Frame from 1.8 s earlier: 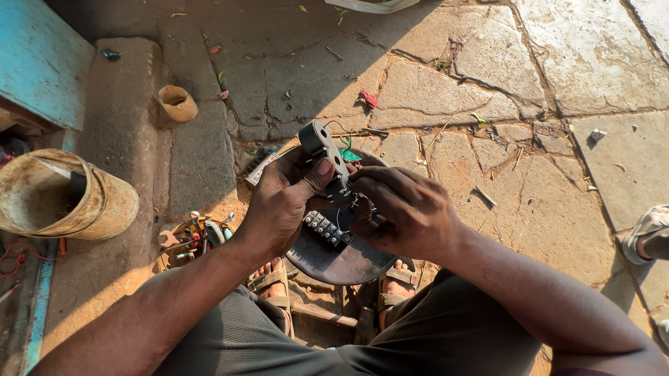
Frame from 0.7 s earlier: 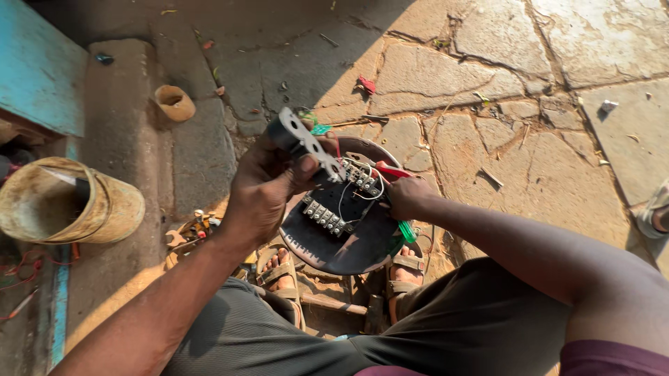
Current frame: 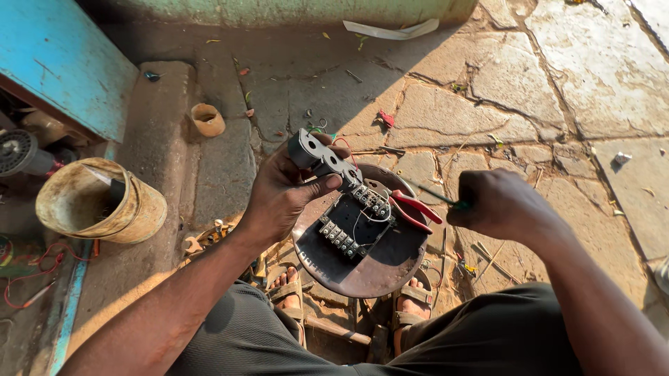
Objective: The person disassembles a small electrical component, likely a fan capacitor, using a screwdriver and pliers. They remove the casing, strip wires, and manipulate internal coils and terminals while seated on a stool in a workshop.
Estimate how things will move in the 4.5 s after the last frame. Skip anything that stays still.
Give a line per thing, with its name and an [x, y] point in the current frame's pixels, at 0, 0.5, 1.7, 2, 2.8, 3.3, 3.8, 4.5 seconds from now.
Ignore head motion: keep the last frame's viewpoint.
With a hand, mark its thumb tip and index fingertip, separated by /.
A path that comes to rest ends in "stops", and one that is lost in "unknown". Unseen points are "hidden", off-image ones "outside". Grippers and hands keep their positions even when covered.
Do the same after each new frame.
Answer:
black housing with three copper coils: [314, 164] [310, 159] [301, 149] [301, 146] [282, 139] [294, 146] [280, 137] [295, 141]
black three-hole cover plate: [329, 160] [322, 154] [311, 143] [311, 140] [294, 133] [306, 143] [291, 129] [308, 125]
green-handled screwdriver: [444, 201] [400, 193] [359, 193] [359, 184] [379, 184] [379, 189] [359, 187] [388, 142]
left hand: [338, 182]/[332, 146] [336, 178]/[323, 143] [325, 161]/[303, 127] [323, 156]/[299, 121] [307, 152]/[280, 111] [315, 161]/[292, 119] [304, 143]/[277, 109] [308, 148]/[289, 108]
right hand: [446, 215]/[462, 202] [421, 213]/[409, 188] [379, 217]/[366, 192] [379, 211]/[367, 183] [402, 208]/[389, 188] [403, 211]/[388, 186] [371, 208]/[362, 189] [378, 177]/[375, 171]

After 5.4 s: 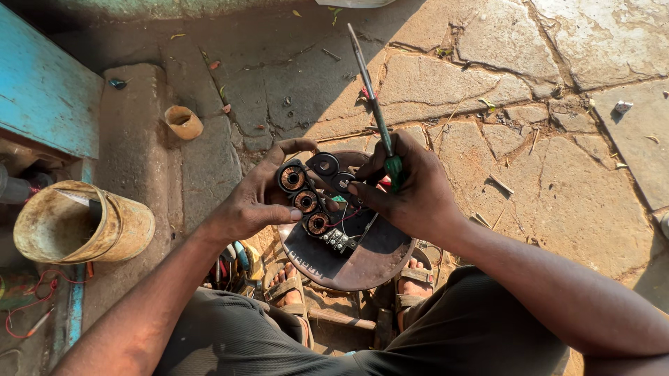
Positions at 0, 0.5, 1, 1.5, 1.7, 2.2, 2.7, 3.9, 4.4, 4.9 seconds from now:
black housing with three copper coils: [305, 201] [307, 204] [313, 224] [314, 229] [309, 229] [309, 240] [318, 259] [309, 217] stops
black three-hole cover plate: [341, 182] [349, 187] [353, 220] [367, 226] [376, 224] [367, 233] [356, 269] [341, 235] [343, 239] hidden
green-handled screwdriver: [377, 113] [383, 109] [364, 125] [381, 119] [394, 112] [375, 131] [378, 139] [383, 153] [386, 149] [382, 154]
small green circuit board: [339, 200] [344, 206] [349, 209] [354, 211] [356, 212] hidden hidden hidden hidden hidden
left hand: [297, 218]/[312, 143] [289, 226]/[320, 145] [299, 241]/[342, 160] [302, 251]/[351, 166] [296, 250]/[346, 163] [303, 266]/[352, 181] [305, 262]/[355, 172] [299, 171]/[334, 171] [302, 176]/[317, 173] [351, 234]/[313, 184]
right hand: [353, 189]/[374, 167] [359, 194]/[383, 168] [354, 208]/[376, 183] [369, 202]/[387, 179] [377, 193]/[395, 171] [370, 208]/[387, 185] [367, 219]/[384, 198] [354, 207]/[353, 199] [357, 211]/[357, 201] [363, 199]/[352, 187]

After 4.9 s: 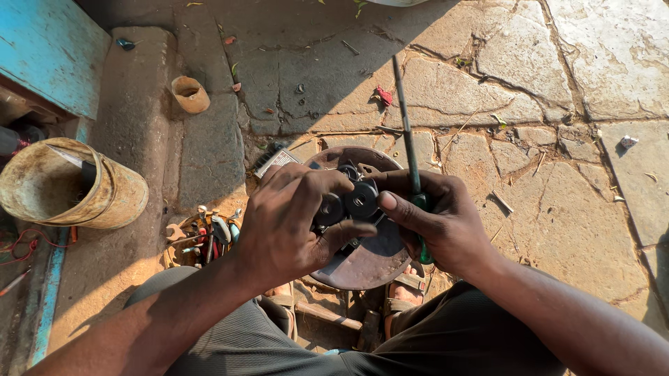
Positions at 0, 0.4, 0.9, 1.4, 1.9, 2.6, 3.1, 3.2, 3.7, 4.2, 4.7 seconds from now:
black housing with three copper coils: [329, 210] [338, 214] [328, 223] [324, 220] [341, 221] [330, 216] [334, 230] [333, 231] [334, 230] [332, 229] [323, 210]
black three-hole cover plate: hidden hidden hidden hidden [336, 253] [341, 248] [356, 283] [354, 277] [354, 271] [352, 267] [357, 254]
green-handled screwdriver: [411, 157] [416, 155] [410, 161] [413, 157] [402, 170] [403, 160] [402, 156] [400, 157] [396, 156] [388, 157] [408, 140]
left hand: [371, 235]/[341, 178] [356, 237]/[352, 188] [367, 237]/[343, 196] [368, 234]/[349, 195] [346, 206]/[348, 217] [333, 199]/[349, 194] [333, 199]/[349, 155] [333, 202]/[345, 154] [339, 201]/[355, 190] [339, 198]/[355, 183] [318, 174]/[349, 161]
right hand: [386, 200]/[372, 186] [389, 211]/[372, 187] [384, 211]/[371, 198] [384, 212]/[371, 196] [378, 202]/[372, 201] [382, 193]/[373, 188] [386, 193]/[374, 199] [384, 194]/[373, 200] [381, 192]/[368, 197] [366, 210]/[359, 192] [390, 186]/[376, 175]

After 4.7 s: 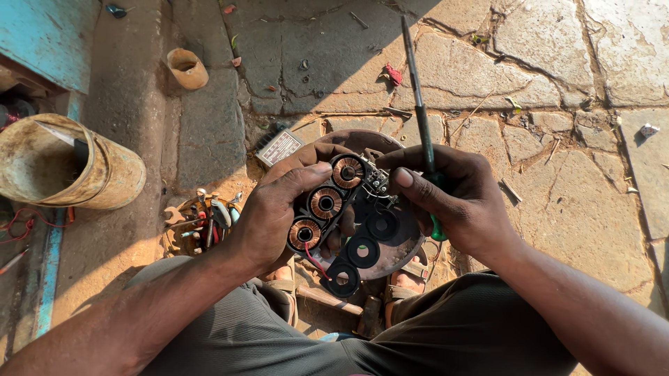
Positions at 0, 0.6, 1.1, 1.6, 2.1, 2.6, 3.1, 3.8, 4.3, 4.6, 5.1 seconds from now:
black housing with three copper coils: [326, 203] [298, 166] [271, 156] [276, 161] [305, 172] [320, 184] [324, 184] [329, 186] [328, 191] [332, 195] [323, 188]
black three-hole cover plate: [362, 251] [337, 199] [318, 183] [321, 191] [344, 203] [341, 241] [349, 238] [393, 179] [392, 180] [395, 182] [381, 179]
green-handled screwdriver: [423, 127] [403, 168] [373, 207] [371, 205] [351, 249] [322, 309] [327, 308] [398, 200] [398, 200] [401, 201] [391, 202]
left hand: [322, 163]/[356, 149] [285, 124]/[312, 123] [259, 111]/[286, 108] [265, 114]/[296, 113] [298, 129]/[324, 126] [314, 142]/[345, 131] [318, 144]/[346, 137] [328, 141]/[354, 151] [332, 146]/[360, 158] [336, 153]/[364, 159] [309, 137]/[345, 156]
right hand: [401, 178]/[385, 165] [418, 210]/[404, 169] [393, 238]/[371, 197] [400, 230]/[372, 194] [359, 276]/[333, 212] [337, 321]/[312, 252] [346, 317]/[318, 252] [363, 216]/[365, 208] [361, 218]/[365, 210] [365, 220]/[369, 210] [360, 224]/[362, 213]

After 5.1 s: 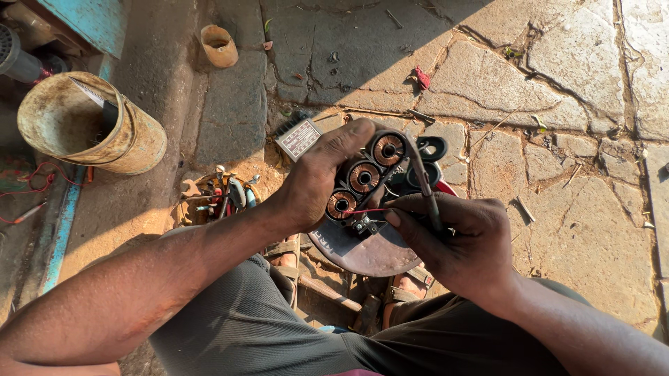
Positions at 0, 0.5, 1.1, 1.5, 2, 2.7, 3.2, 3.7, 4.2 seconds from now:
black housing with three copper coils: [364, 176] [351, 173] [337, 159] [342, 153] [345, 152] [341, 154] [343, 154] [349, 159] [350, 157]
black three-hole cover plate: [422, 174] [397, 211] [392, 207] [393, 211] [404, 199] [399, 194] [396, 192] stops
green-handled screwdriver: [430, 198] [483, 158] [454, 167] [462, 162] [455, 162] [467, 155] [468, 151] [457, 151] [457, 151]
small green circuit board: hidden [399, 211] [416, 207] [418, 211] [402, 212] [415, 222] [414, 218] [409, 209] [398, 196]
left hand: [359, 123]/[389, 148] [349, 129]/[385, 145] [329, 121]/[359, 141] [334, 115]/[368, 130] [337, 115]/[366, 132] [332, 119]/[365, 129] [337, 115]/[369, 134] [348, 121]/[375, 133] [349, 121]/[379, 122]
right hand: [395, 217]/[398, 206] [458, 156]/[440, 144] [438, 184]/[412, 166] [442, 185]/[416, 164] [438, 187]/[422, 176] [433, 172]/[431, 185] [435, 167]/[430, 179] [428, 165]/[426, 172] [433, 166]/[425, 166]

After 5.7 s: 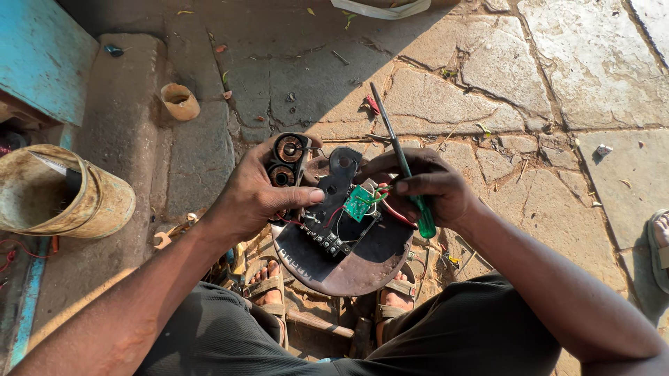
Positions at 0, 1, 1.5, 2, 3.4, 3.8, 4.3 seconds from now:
black housing with three copper coils: [282, 176] [284, 175] [278, 172] [311, 211] [306, 214] [324, 207] [323, 209]
black three-hole cover plate: [332, 188] [331, 187] [326, 180] [350, 235] [292, 245] [298, 237] [303, 238]
green-handled screwdriver: [402, 164] [392, 165] [401, 167] [418, 170] [379, 284] [383, 289] [383, 290]
small green circuit board: [360, 203] [355, 192] [354, 187] [365, 200] [329, 262] [336, 258] [335, 262]
left hand: [319, 199]/[319, 151] [319, 195]/[318, 153] [314, 190]/[313, 154] [343, 222]/[346, 173] [316, 252]/[356, 225] [330, 247]/[372, 224] [331, 250]/[374, 225]
right hand: [399, 190]/[371, 171] [371, 177]/[377, 186] [376, 205]/[372, 177] [387, 203]/[373, 182] [351, 266]/[347, 262] [357, 267]/[354, 270] [356, 269]/[358, 272]

